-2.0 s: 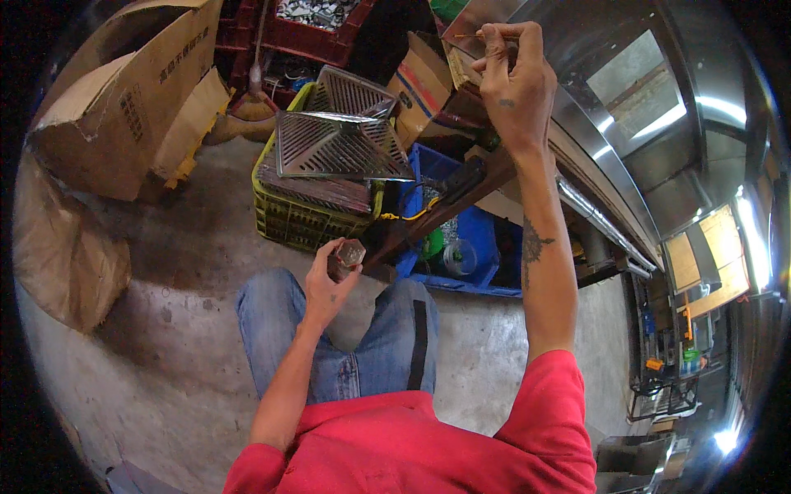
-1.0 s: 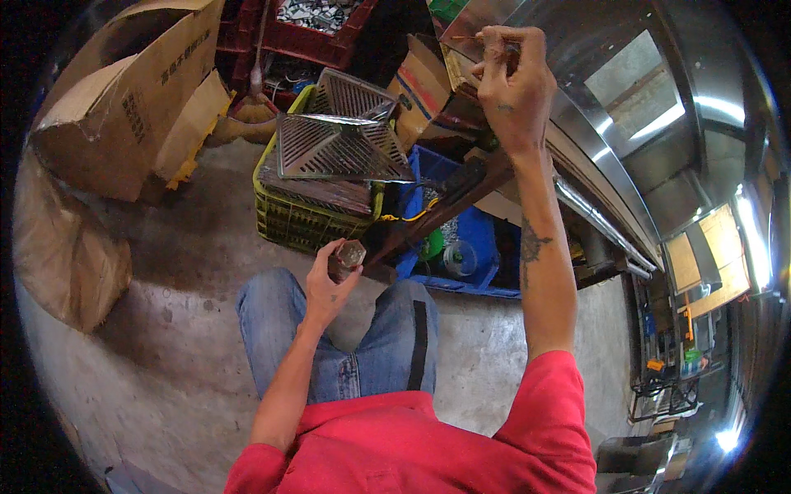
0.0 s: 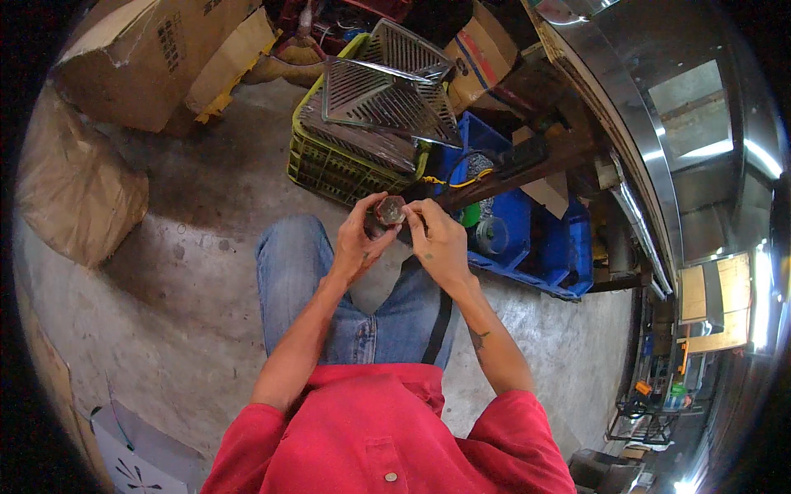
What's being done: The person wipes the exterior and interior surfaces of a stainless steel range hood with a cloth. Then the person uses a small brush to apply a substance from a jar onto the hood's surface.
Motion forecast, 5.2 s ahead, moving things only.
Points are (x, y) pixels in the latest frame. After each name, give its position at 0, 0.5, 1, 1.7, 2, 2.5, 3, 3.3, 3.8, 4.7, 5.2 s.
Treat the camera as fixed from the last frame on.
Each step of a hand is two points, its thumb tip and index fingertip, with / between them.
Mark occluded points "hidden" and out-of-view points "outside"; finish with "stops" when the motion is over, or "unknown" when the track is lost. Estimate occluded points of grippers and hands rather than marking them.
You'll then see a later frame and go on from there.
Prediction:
small thin orange brush: (403, 212) (479, 169) (580, 20) (566, 16) (576, 21) (417, 199) (400, 209) (434, 187) (569, 5) (556, 10) (555, 11)
right hand: (409, 214)/(410, 211) (494, 183)/(504, 181) (592, 20)/(601, 26) (579, 18)/(587, 24) (591, 24)/(601, 29) (431, 203)/(434, 199) (410, 213)/(411, 208) (451, 199)/(456, 194) (586, 5)/(592, 11) (575, 6)/(579, 13) (574, 6)/(580, 15)

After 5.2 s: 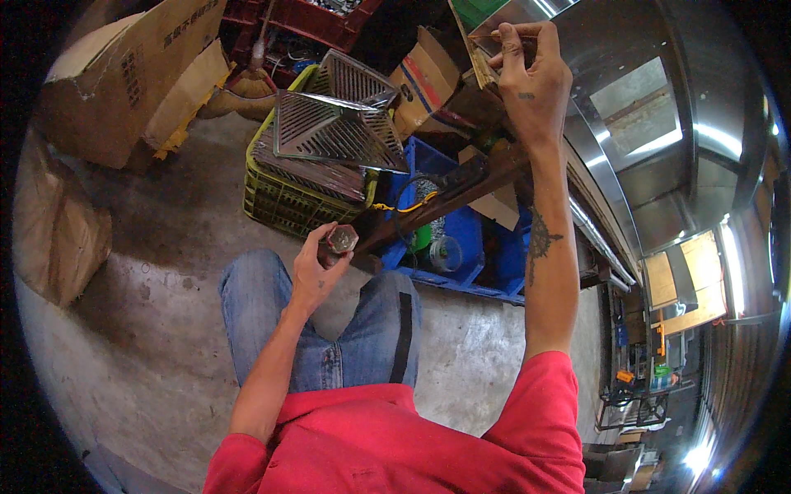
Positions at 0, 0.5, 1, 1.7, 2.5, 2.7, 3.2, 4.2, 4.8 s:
small faceted glass jar: (339, 242) (341, 243) (340, 243) (340, 243) (314, 254) (306, 260) (328, 310) (697, 283) (702, 268)
small thin orange brush: (487, 35) (486, 34) (485, 34) (488, 35) hidden hidden hidden (725, 303) (714, 270)
left hand: (348, 254)/(333, 224) (348, 254)/(333, 224) (347, 256)/(333, 225) (348, 257)/(333, 226) (328, 265)/(314, 234) (315, 271)/(300, 240) (357, 319)/(326, 280) (695, 298)/(698, 271) (696, 275)/(706, 257)
right hand: (504, 28)/(511, 36) (499, 26)/(506, 33) (501, 27)/(507, 34) (506, 25)/(512, 33) (448, 27)/(466, 7) (430, 28)/(455, 8) (404, 112)/(406, 74) (727, 315)/(724, 314) (713, 272)/(715, 272)

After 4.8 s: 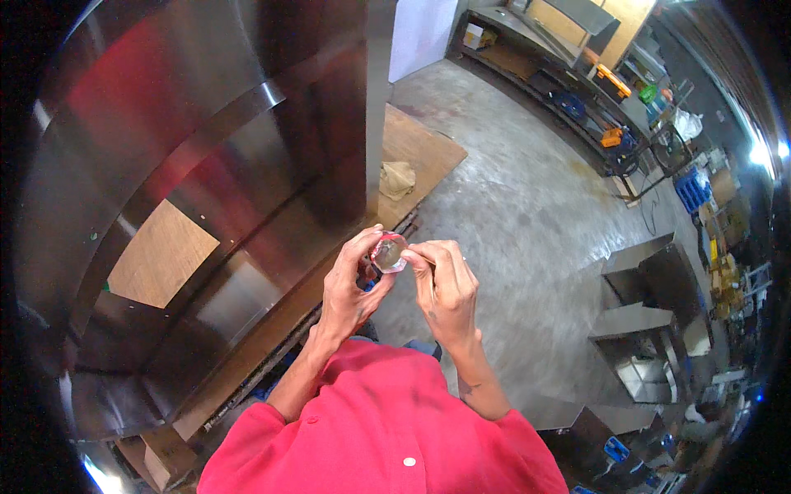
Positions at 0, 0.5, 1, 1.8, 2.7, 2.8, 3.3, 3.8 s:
small faceted glass jar: (387, 256) (374, 222) (385, 215) (325, 278) (324, 271) stops
small thin orange brush: (400, 259) (389, 212) (408, 201) outside outside outside stops
left hand: (391, 271)/(378, 232) (386, 237)/(361, 202) (398, 227)/(367, 196) (346, 276)/(304, 268) (344, 272)/(304, 259) stops
right hand: (410, 254)/(416, 249) (395, 210)/(398, 201) (417, 196)/(417, 191) outside stops

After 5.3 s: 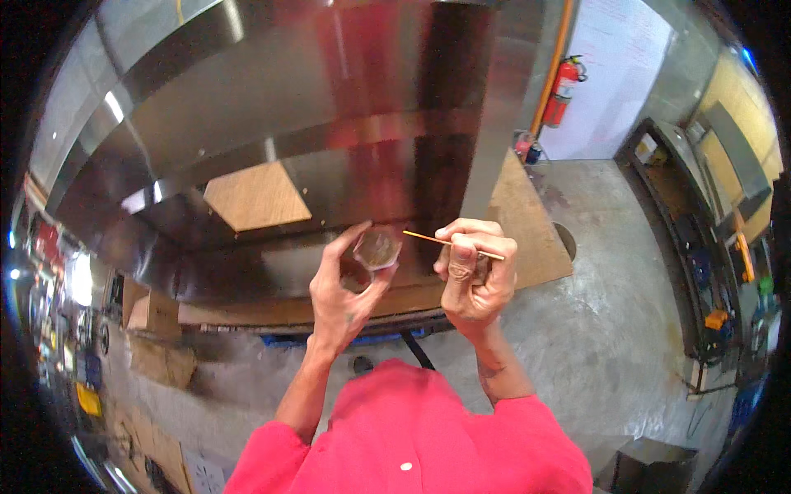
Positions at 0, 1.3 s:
small faceted glass jar: (373, 252) (347, 282)
small thin orange brush: (450, 243) (554, 9)
left hand: (389, 268)/(361, 227) (365, 298)/(335, 265)
right hand: (453, 249)/(458, 241) (561, 22)/(573, 26)

